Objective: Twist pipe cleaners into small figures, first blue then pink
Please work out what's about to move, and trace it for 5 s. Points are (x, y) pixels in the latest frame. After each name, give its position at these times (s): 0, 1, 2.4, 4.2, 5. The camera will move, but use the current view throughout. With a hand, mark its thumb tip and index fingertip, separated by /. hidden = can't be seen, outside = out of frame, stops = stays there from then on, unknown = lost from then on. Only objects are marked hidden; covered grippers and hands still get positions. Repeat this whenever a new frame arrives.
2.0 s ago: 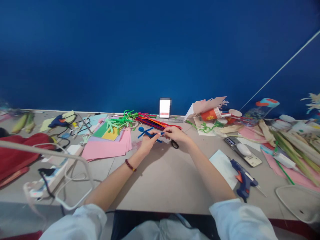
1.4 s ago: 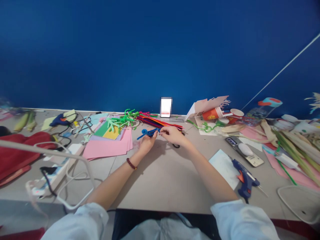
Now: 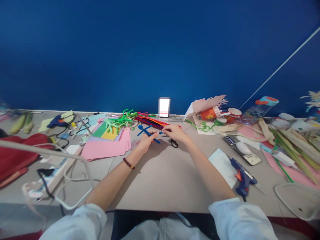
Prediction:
right hand: (163, 131)/(162, 134) (164, 129)/(162, 132) (159, 133)/(160, 135) (164, 130)/(162, 131) (160, 135)/(157, 127)

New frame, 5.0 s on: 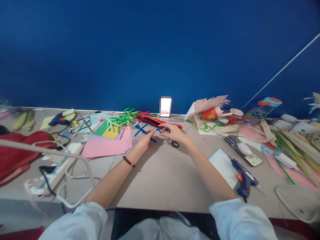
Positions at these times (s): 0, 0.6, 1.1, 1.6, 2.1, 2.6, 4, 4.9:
blue pipe cleaner figure: (147, 133) (153, 126) (153, 127) (151, 129) (148, 133) stops
left hand: (157, 130)/(153, 134) (156, 128)/(154, 127) unknown
right hand: (161, 135)/(158, 127) (165, 128)/(163, 129) (159, 135)/(159, 137) (163, 131)/(162, 131) (161, 129)/(158, 127) (160, 129)/(161, 130) (162, 136)/(162, 138) (163, 134)/(162, 136)

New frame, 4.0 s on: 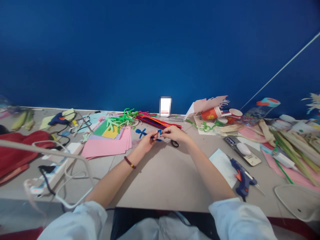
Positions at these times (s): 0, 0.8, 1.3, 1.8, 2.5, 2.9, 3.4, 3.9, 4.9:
left hand: (158, 132)/(154, 136) (157, 133)/(153, 137) (159, 133)/(155, 137) (160, 136)/(156, 140) (159, 132)/(154, 137) (163, 138)/(157, 141) (161, 134)/(159, 136) stops
right hand: (162, 136)/(162, 138) (162, 134)/(162, 136) (162, 134)/(162, 135) (163, 132)/(163, 134) (162, 133)/(162, 135) (164, 133)/(165, 135) (164, 128)/(165, 130) (166, 129)/(165, 130) (166, 134)/(164, 136)

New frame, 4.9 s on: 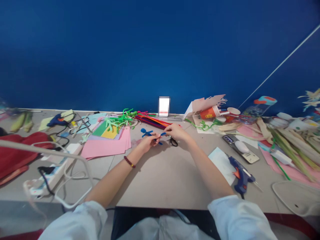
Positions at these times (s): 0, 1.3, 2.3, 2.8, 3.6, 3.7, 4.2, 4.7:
blue pipe cleaner figure: (151, 135) (151, 134) (151, 130) (148, 131) (156, 135) (156, 135) (149, 132) (158, 137)
left hand: (161, 135)/(159, 138) (161, 134)/(158, 137) (158, 131)/(158, 131) (155, 128)/(155, 131) (164, 136)/(162, 141) (163, 135)/(162, 139) (155, 129)/(156, 132) (165, 139)/(163, 142)
right hand: (165, 134)/(164, 136) (165, 138)/(167, 141) (165, 127)/(164, 130) (159, 132)/(160, 135) (165, 130)/(165, 132) (164, 130)/(164, 131) (161, 134)/(161, 136) (166, 135)/(166, 136)

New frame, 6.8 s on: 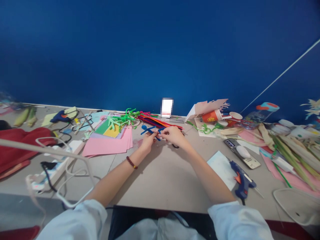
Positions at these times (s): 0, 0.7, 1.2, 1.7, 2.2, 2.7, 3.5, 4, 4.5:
blue pipe cleaner figure: (151, 132) (161, 138) (154, 132) (155, 132) (153, 130) (156, 130) (153, 128) stops
left hand: (159, 130)/(158, 133) (166, 143)/(165, 145) (162, 133)/(160, 137) (161, 133)/(159, 137) (159, 130)/(161, 134) (162, 134)/(161, 130) (158, 129)/(156, 130) (159, 132)/(158, 133) (157, 129)/(156, 131)
right hand: (160, 135)/(161, 138) (166, 137)/(166, 138) (163, 128)/(164, 133) (160, 135)/(161, 134) (163, 132)/(160, 132) (163, 131)/(163, 133) (160, 131)/(157, 132) (158, 134)/(160, 138) (157, 133)/(156, 134)

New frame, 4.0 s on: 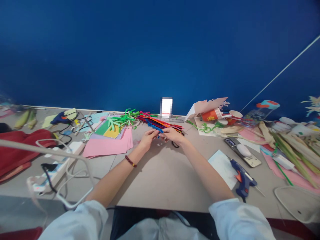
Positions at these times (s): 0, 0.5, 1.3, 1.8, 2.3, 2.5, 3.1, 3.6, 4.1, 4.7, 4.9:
left hand: (159, 131)/(158, 133) (157, 128)/(156, 131) (156, 128)/(156, 127) (157, 129)/(155, 130) (157, 128)/(156, 129) (158, 128)/(159, 130) (157, 130)/(156, 131) (157, 129)/(156, 131) (153, 126)/(157, 129) (159, 132)/(158, 133) (159, 132)/(157, 134)
right hand: (158, 134)/(160, 137) (157, 132)/(156, 134) (160, 130)/(161, 131) (155, 133)/(156, 137) (157, 131)/(156, 136) (156, 129)/(159, 135) (156, 133)/(158, 137) (158, 131)/(159, 136) (161, 128)/(165, 134) (157, 134)/(161, 141) (157, 135)/(158, 139)

